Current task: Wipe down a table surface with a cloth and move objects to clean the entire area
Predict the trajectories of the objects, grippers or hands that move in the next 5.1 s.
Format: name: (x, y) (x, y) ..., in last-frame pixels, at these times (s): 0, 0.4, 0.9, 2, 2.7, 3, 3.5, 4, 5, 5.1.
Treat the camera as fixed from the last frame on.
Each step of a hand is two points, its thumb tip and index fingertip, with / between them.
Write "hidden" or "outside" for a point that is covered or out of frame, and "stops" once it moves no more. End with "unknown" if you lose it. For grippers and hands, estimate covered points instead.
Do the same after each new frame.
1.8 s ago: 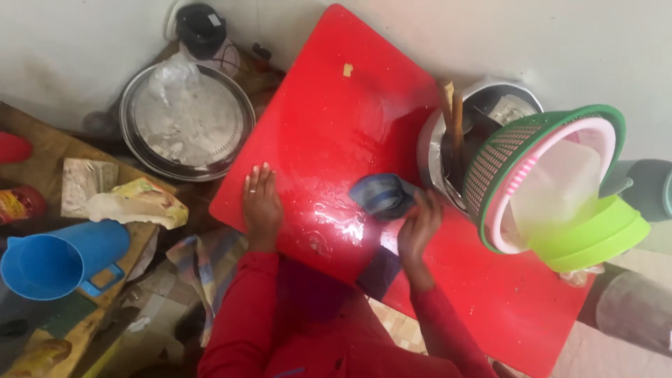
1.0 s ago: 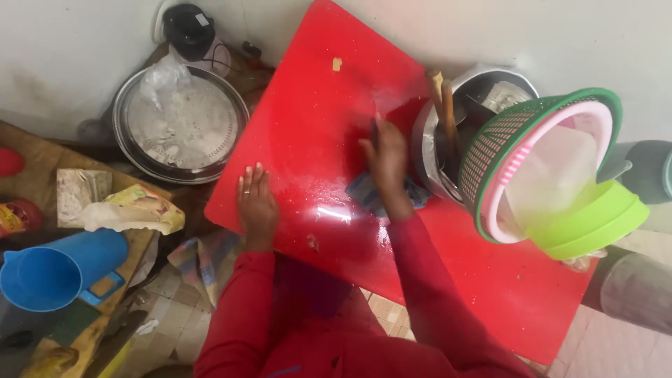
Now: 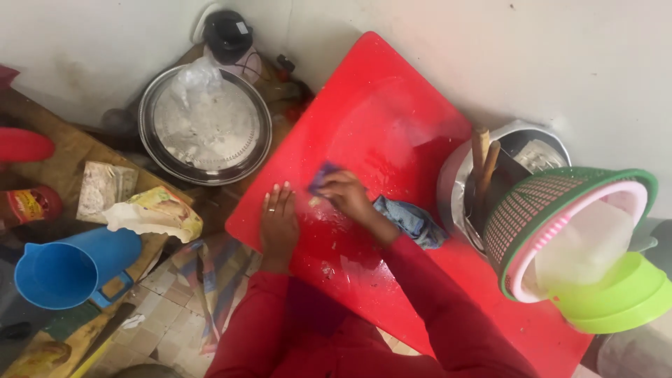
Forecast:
blue cloth: (411, 220) (411, 220) (411, 220) (461, 301) (412, 89) (381, 110) (465, 97) (381, 208) (416, 147) (425, 166)
dark purple scouring pad: (324, 178) (372, 55) (262, 206) (436, 315) stops
small yellow food scrap: (314, 201) (337, 189) stops
left hand: (292, 210)/(294, 191) (296, 205)/(295, 186) (263, 222)/(250, 207) (242, 224)/(244, 225) (235, 226)/(241, 230) (235, 225)/(239, 213) (242, 223)/(242, 211) (246, 213)/(238, 215) stops
right hand: (324, 183)/(321, 184) (361, 62)/(366, 51) (264, 217)/(257, 208) (392, 244)/(392, 233) (360, 83)/(367, 60) (339, 105)/(331, 93) (438, 114)/(445, 98) (353, 200)/(361, 176) (361, 139)/(400, 115) (376, 153)/(418, 138)

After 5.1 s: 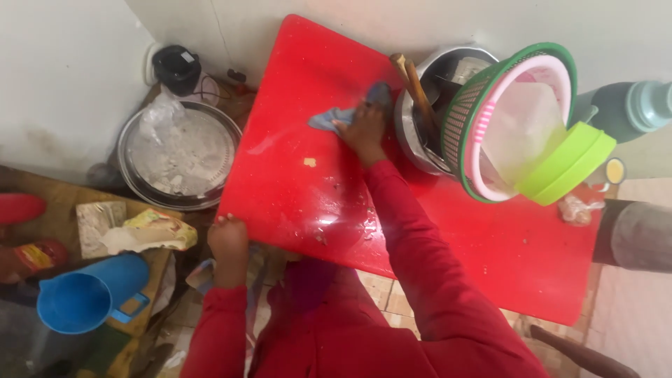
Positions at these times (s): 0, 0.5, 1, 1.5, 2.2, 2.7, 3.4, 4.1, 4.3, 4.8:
blue cloth: (355, 109) (344, 180) (302, 105) (229, 176) (282, 222) (427, 206) (328, 263) (344, 250) (344, 243) (354, 230)
left hand: (230, 216)/(230, 219) (230, 219)/(229, 223) (232, 220)/(234, 221) (228, 222)/(227, 220) (263, 246)/(267, 243) (320, 254)/(318, 245) (306, 247)/(302, 240) (340, 275)/(326, 239) (341, 259)/(327, 224) (341, 240)/(327, 209)
right hand: (329, 123)/(361, 98) (348, 160)/(363, 152) (278, 127)/(279, 105) (229, 209)/(220, 195) (288, 240)/(279, 241) (428, 212)/(438, 188) (363, 259)/(361, 251) (357, 256)/(383, 249) (362, 240)/(388, 233) (393, 216)/(405, 203)

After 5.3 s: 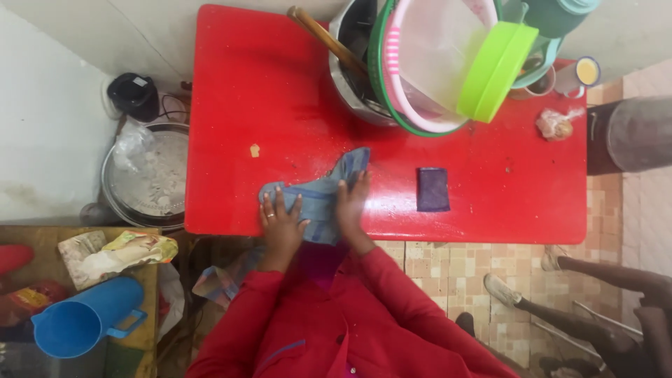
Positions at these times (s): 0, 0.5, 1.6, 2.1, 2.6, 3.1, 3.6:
blue cloth: (317, 201) (316, 187) (357, 184) (329, 149) (256, 143) (301, 182) (284, 191)
small yellow food scrap: (254, 150) (254, 150) (254, 150) (254, 150) (260, 164) (299, 217) (299, 217)
left hand: (307, 222)/(299, 195) (296, 217)/(294, 195) (341, 198)/(345, 188) (272, 250)/(275, 250) (293, 232)/(314, 231) stops
right hand: (342, 182)/(364, 170) (316, 157)/(325, 137) (358, 188)/(367, 174) (318, 160)/(329, 141) (264, 153)/(248, 149) (312, 181)/(300, 171) (286, 206)/(278, 196)

